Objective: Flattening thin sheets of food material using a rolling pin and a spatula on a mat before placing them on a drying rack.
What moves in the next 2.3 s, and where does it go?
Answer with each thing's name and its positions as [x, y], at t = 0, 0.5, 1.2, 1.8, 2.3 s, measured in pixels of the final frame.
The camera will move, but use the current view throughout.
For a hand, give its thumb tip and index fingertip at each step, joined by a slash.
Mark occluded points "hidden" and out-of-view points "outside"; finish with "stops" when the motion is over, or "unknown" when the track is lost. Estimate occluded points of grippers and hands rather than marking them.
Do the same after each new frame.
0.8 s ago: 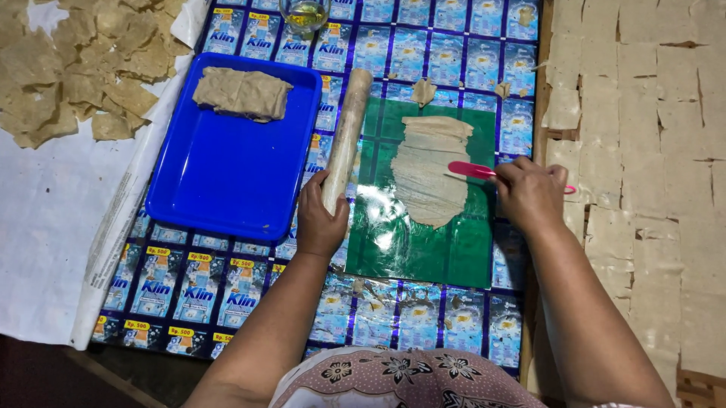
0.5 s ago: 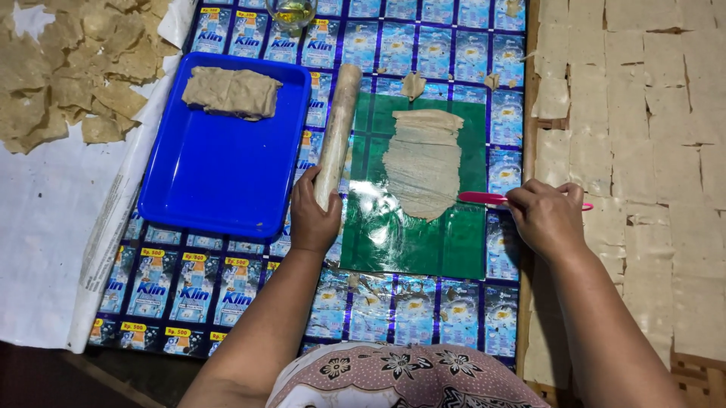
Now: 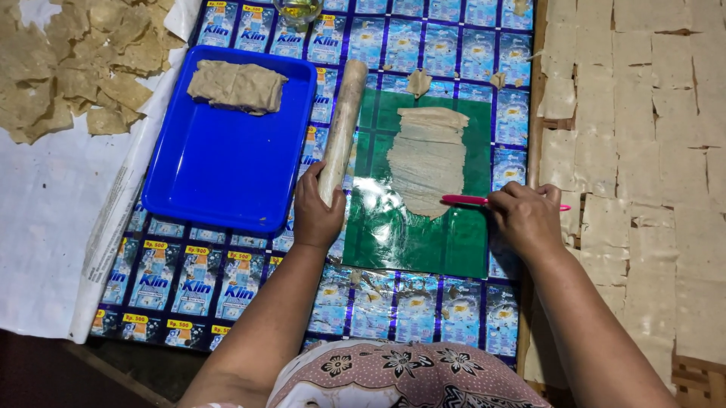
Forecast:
pink plastic spatula: [505, 204] [471, 200] [467, 246] [454, 257] [456, 232]
right hand: [492, 207]/[491, 201] [457, 204]/[460, 201] [462, 240]/[473, 244] [449, 242]/[460, 244] [454, 218]/[464, 219]

